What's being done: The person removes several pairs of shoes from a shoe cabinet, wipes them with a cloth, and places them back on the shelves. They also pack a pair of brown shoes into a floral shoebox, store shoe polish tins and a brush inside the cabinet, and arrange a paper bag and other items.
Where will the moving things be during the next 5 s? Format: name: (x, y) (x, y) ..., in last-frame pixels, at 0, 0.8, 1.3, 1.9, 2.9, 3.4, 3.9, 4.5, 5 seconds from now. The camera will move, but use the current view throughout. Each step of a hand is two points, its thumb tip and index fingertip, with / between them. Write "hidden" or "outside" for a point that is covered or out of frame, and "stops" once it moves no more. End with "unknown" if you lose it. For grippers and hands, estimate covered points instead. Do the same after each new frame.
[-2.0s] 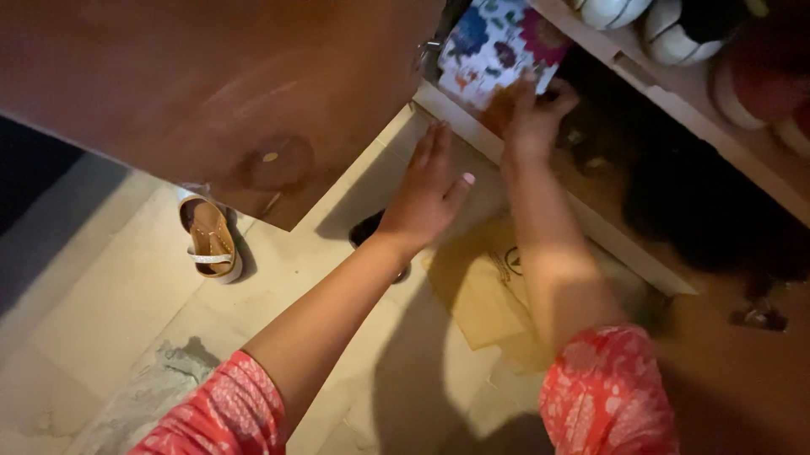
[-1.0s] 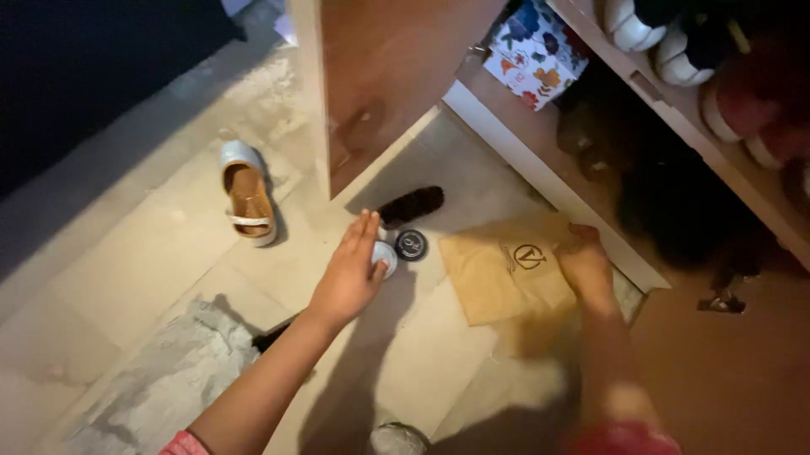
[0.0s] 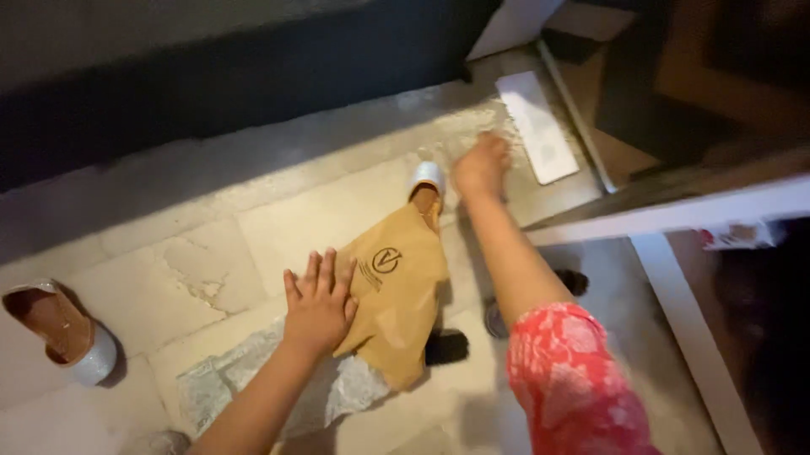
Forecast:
tan cloth bag with logo: (390, 288) (372, 288) (409, 301) (342, 261) stops
white flat shoe with strap: (427, 192) (427, 192) (427, 192) (427, 192) (427, 192) (427, 192) (450, 168) (427, 173) (469, 237)
white flat shoe: (61, 331) (61, 331) (61, 331) (61, 331) (61, 331) (61, 331) (61, 331) (124, 254) (387, 245)
folded white shoe bag with teal print: (537, 126) (499, 81) (481, 178) (597, 280) (704, 138) (760, 190) stops
left hand: (356, 298)/(351, 255) (341, 301)/(337, 259) (412, 213)/(413, 200) (519, 290)/(510, 282) (490, 293)/(490, 268) (441, 251)/(456, 230) (159, 285)/(127, 258) (154, 298)/(150, 284) (368, 272)/(382, 263)
right hand: (471, 159)/(488, 136) (505, 139)/(519, 132) (497, 236)/(485, 214) (623, 316)/(606, 299) (722, 159)/(743, 154) (470, 261)/(464, 240) (428, 227)/(429, 214) (403, 253)/(404, 238) (473, 301)/(475, 289)

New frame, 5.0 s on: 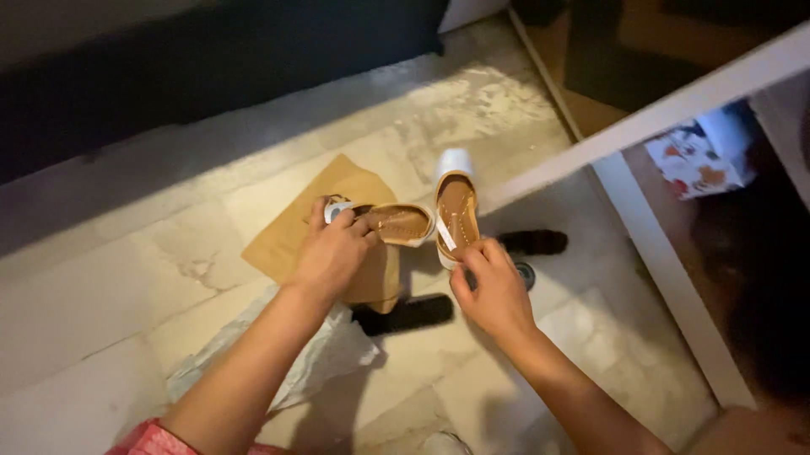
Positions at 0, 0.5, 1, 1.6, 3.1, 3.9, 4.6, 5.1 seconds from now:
tan cloth bag with logo: (304, 227) (304, 227) (304, 227) (304, 227) (339, 219) (480, 265) (472, 305) (473, 326)
white flat shoe with strap: (456, 209) (516, 258) (457, 280) (446, 255) (459, 258) (464, 261) (470, 264) (457, 265)
white flat shoe: (383, 222) (466, 259) (426, 231) (410, 239) (427, 234) (411, 245) (426, 239) (419, 232)
left hand: (358, 245)/(372, 236) (443, 258)/(449, 250) (424, 275)/(430, 243) (417, 273)/(413, 247) (440, 278)/(431, 238) (445, 257)/(449, 241) stops
right hand: (457, 269)/(459, 258) (528, 312)/(523, 294) (464, 324)/(459, 311) (436, 314)/(431, 288) (353, 246)/(330, 216) (462, 291)/(460, 245) (487, 318)/(468, 294) (488, 335)/(474, 322)

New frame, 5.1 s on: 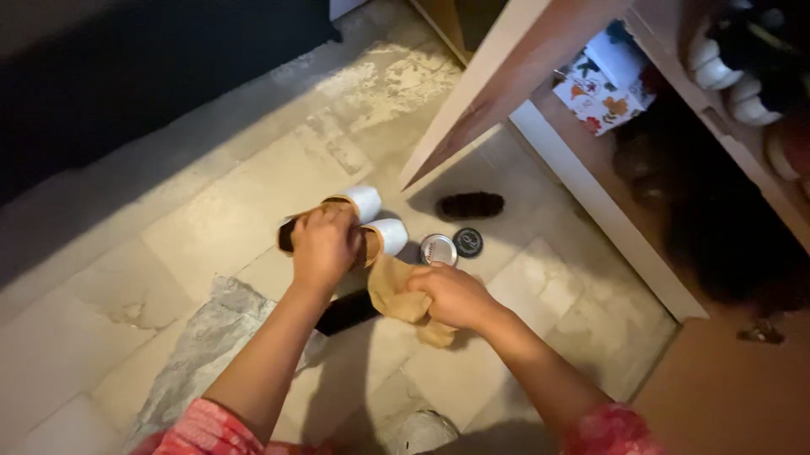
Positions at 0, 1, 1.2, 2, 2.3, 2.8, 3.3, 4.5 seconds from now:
tan cloth bag with logo: (405, 297) (466, 331) stops
white flat shoe with strap: (377, 240) (540, 230) (588, 220) outside (721, 1) outside (699, 126) hidden
white flat shoe: (332, 215) (471, 195) (509, 181) outside (683, 7) (662, 1) (618, 123) (629, 18)
left hand: (356, 231)/(354, 220) (498, 219)/(484, 218) (544, 210)/(526, 197) (547, 225)/(536, 211) (539, 226)/(529, 214) (531, 228)/(522, 217) (522, 227)/(512, 218) (490, 234)/(482, 227)
right hand: (420, 302)/(404, 293) (464, 305)/(459, 287) (508, 287)/(506, 269) (705, 9)/outside (687, 14)/outside (670, 8)/outside (590, 198)/(630, 186) (637, 41)/(671, 6)

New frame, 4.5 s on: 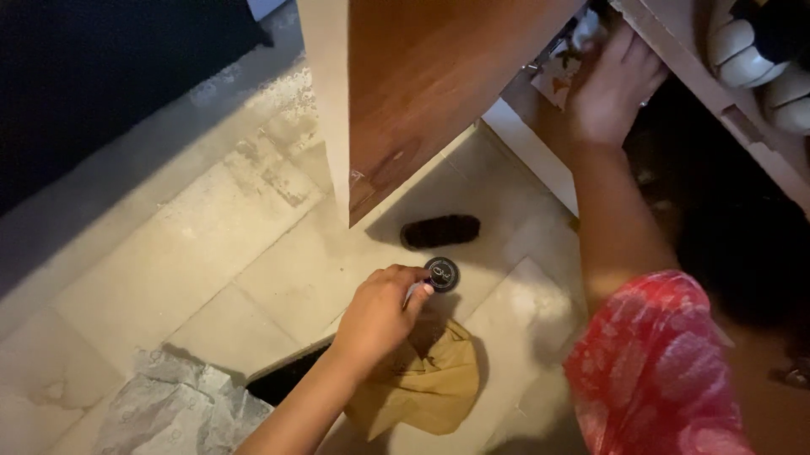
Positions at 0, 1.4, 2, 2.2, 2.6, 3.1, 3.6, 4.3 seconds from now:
white flat shoe with strap: hidden (637, 158) (625, 87) (637, 101) (792, 93) stops
white flat shoe: (587, 30) (630, 48) stops
silver polish tin: hidden (410, 304) (410, 304) (410, 304) (402, 317) (424, 316) (445, 315) (476, 387)
black polish tin: (440, 274) (440, 274) (440, 274) (440, 274) (432, 287) (474, 318) (401, 290) (446, 337)
left hand: (429, 288)/(424, 277) (355, 316)/(357, 296) (358, 313)/(360, 294) (357, 317)/(361, 297) (369, 332)/(375, 307) (461, 301)/(463, 291) (400, 289)/(399, 267) (435, 283)/(457, 293)
right hand: (596, 57)/(631, 17) (626, 165)/(651, 147) (624, 102)/(648, 61) (592, 152)/(626, 110) (430, 303)/(449, 275) (499, 362)/(498, 343) (451, 323)/(462, 288) (478, 391)/(480, 380)

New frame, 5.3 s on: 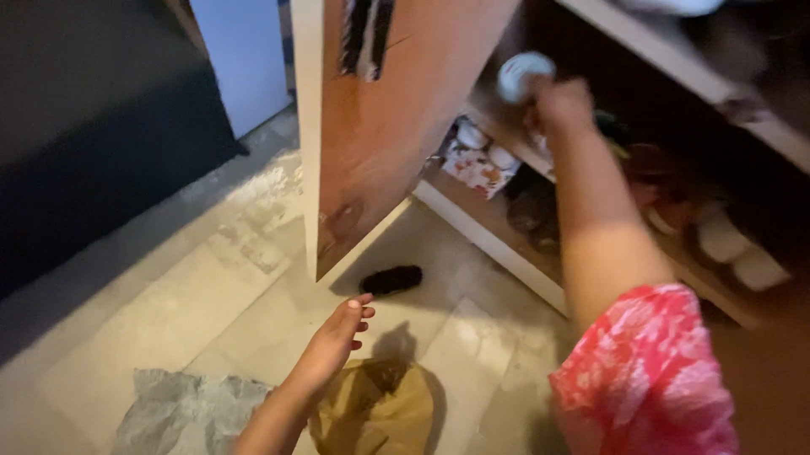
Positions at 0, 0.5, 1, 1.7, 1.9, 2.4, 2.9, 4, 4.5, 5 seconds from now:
silver polish tin: (524, 76) (496, 74) (515, 101) stops
small brown shoe brush: (391, 281) (391, 281) (391, 281) (395, 307) (401, 293) (413, 297) (557, 64) stops
long black shoe brush: (297, 416) (297, 416) (297, 416) (297, 416) (297, 416) (297, 416) (297, 416) (297, 416) (311, 429) (359, 368)
left hand: (353, 302)/(370, 299) (345, 299)/(360, 298) (337, 306)/(350, 302) (339, 310)/(352, 305) (339, 308)/(352, 303) (341, 308)/(355, 303) (329, 305)/(343, 302) (315, 307)/(317, 296) (315, 328)/(314, 310) (329, 314)/(330, 299)
right hand: (529, 79)/(533, 90) (513, 98)/(527, 73) (439, 276)/(436, 241) (409, 330)/(418, 294) (406, 309)/(426, 274) (408, 307)/(426, 277) (526, 97)/(580, 101) (375, 367)/(377, 361) (348, 419)/(330, 394) (368, 395)/(360, 346)

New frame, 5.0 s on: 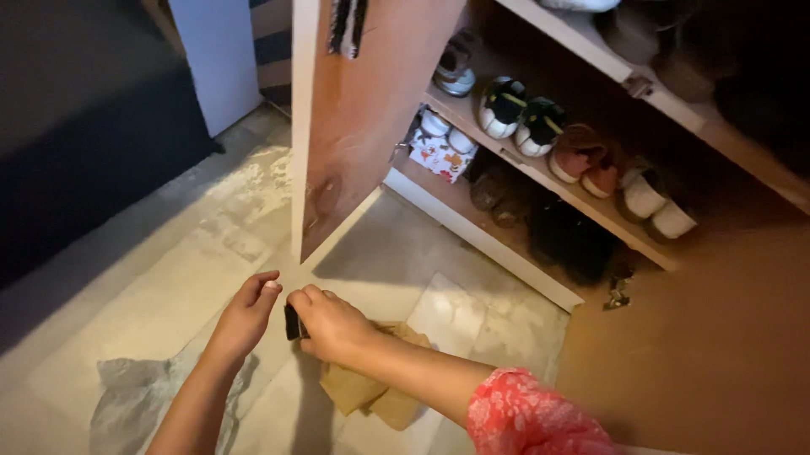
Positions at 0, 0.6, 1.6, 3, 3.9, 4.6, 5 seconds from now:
tan cloth bag with logo: (376, 382) (376, 382) (376, 382) (376, 382) (376, 382) (374, 342) (375, 343)
long black shoe brush: (295, 321) (521, 130) (477, 87) (463, 112) stops
pale crinkled tissue paper: (149, 402) (149, 402) (149, 402) (290, 308) (323, 273) (418, 281) (422, 285)
left hand: (272, 284)/(276, 275) (283, 285)/(286, 279) (269, 284)/(269, 279) (293, 311)/(270, 271) (330, 291)/(305, 262) (340, 316)/(341, 306) (341, 313)/(346, 306)
right hand: (306, 345)/(297, 306) (508, 165)/(553, 151) (490, 105)/(501, 74) (319, 278)/(317, 271) (339, 264)/(333, 236) (413, 279)/(414, 258) (418, 261)/(416, 271)

